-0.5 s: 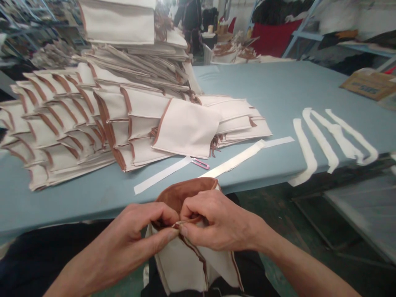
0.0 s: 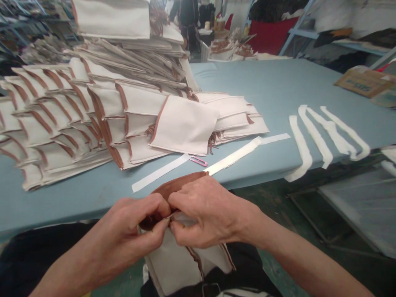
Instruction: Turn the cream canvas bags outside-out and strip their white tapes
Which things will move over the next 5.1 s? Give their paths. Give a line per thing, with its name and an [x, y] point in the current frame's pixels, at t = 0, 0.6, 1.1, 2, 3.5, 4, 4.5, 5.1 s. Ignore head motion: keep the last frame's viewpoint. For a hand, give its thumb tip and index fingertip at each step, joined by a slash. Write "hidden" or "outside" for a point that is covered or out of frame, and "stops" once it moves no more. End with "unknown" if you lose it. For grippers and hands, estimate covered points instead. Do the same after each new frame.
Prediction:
cream canvas bag with brown trim: [186, 247] [189, 235] [186, 244] [189, 244] [178, 246] [188, 242] [204, 241] [208, 235]
left hand: [162, 219]/[161, 235] [143, 234]/[175, 225] [159, 234]/[167, 236] [179, 235]/[164, 248] [132, 232]/[119, 258] [155, 223]/[138, 247] [181, 218]/[188, 223] [195, 206]/[188, 222]
right hand: [177, 222]/[183, 221] [170, 218]/[194, 224] [177, 229]/[181, 232] [183, 228]/[189, 236] [202, 208]/[207, 212] [203, 211]/[206, 214] [194, 218]/[203, 226] [197, 210]/[199, 210]

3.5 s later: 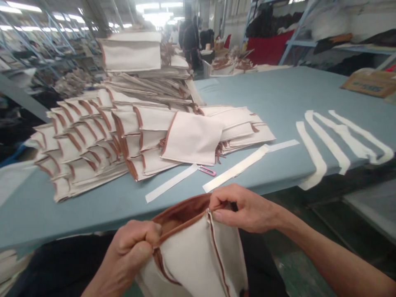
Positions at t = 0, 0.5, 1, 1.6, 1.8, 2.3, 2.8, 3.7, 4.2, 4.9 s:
cream canvas bag with brown trim: [193, 252] [201, 250] [217, 247] [220, 242] [221, 242] [219, 242] [216, 247] [212, 252] [211, 252] [214, 246]
left hand: [153, 236]/[139, 263] [170, 230]/[155, 253] [194, 225]/[201, 230] [206, 213]/[201, 229] [206, 210]/[201, 226] [204, 212]/[200, 231] [198, 218]/[199, 237] [196, 225]/[191, 245] [199, 222]/[191, 239] [196, 219]/[189, 238]
right hand: [214, 216]/[219, 220] [215, 219]/[217, 221] [207, 224]/[215, 232] [208, 218]/[211, 218] [210, 215]/[214, 217] [210, 212]/[211, 216] [209, 215]/[209, 224] [205, 228]/[207, 226] [200, 223]/[202, 224] [205, 219]/[205, 222]

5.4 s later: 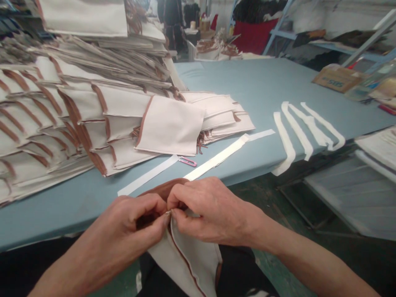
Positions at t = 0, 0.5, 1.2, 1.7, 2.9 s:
cream canvas bag with brown trim: [186, 251] [184, 251] [187, 249] [182, 243] [176, 253]
left hand: [167, 214]/[158, 234] [163, 216]/[154, 238] [162, 220]/[160, 237] [145, 238]/[173, 224] unknown
right hand: [176, 210]/[172, 212] [172, 212]/[171, 215] [178, 223]/[180, 222] [169, 219]/[172, 225] [171, 222]/[171, 233]

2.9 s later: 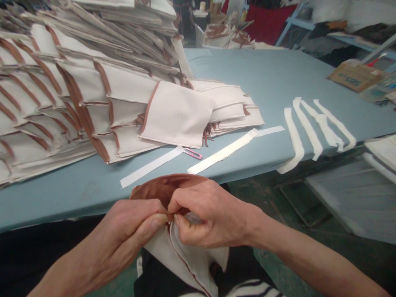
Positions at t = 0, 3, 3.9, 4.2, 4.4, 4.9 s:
cream canvas bag with brown trim: [184, 246] [195, 242] [168, 246] [178, 239] [189, 237] [174, 211]
right hand: [179, 214]/[179, 225] [208, 207]/[228, 219] [165, 189]/[180, 198] [182, 169]/[200, 181] [193, 166]/[209, 180] [205, 181]/[204, 191]

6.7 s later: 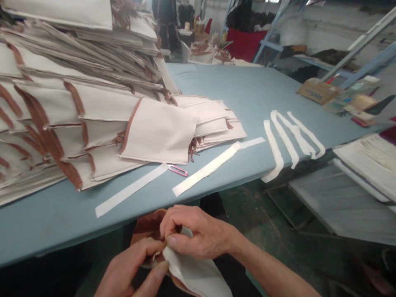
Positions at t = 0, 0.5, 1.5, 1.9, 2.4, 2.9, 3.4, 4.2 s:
cream canvas bag with brown trim: [183, 264] [173, 250] [155, 254] [175, 253] [185, 257] [176, 259] [179, 270] [170, 265]
long white tape strip: [132, 190] [132, 190] [136, 176] [178, 213] [177, 223] [165, 226] [186, 245] [173, 242]
left hand: [167, 257]/[169, 264] [147, 252]/[154, 255] [138, 239]/[143, 239] [179, 223]/[181, 212] [185, 228]/[183, 214] [172, 230]/[173, 220] [163, 240]/[169, 238] [181, 252]/[185, 265]
right hand: [168, 243]/[174, 247] [162, 205]/[161, 208] [133, 167]/[146, 177] [184, 187]/[182, 195] [191, 200]/[188, 205] [175, 209]/[176, 214] [209, 204]/[203, 214] [169, 231]/[170, 241]

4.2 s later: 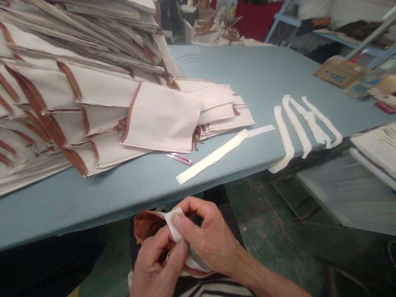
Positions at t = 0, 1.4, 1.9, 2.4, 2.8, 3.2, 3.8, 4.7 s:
cream canvas bag with brown trim: [173, 247] hidden hidden [152, 239] [147, 248] [156, 244] [193, 273] [178, 256]
long white tape strip: [176, 227] [153, 224] [147, 226] [179, 231] [156, 251] [164, 246] [170, 233] [179, 217]
right hand: [172, 217]/[173, 226] [188, 223]/[193, 227] [197, 240]/[188, 229] [198, 232]/[170, 232] [190, 245]/[145, 246] [196, 237]/[167, 241] [174, 220]/[162, 227] [178, 210]/[180, 219]

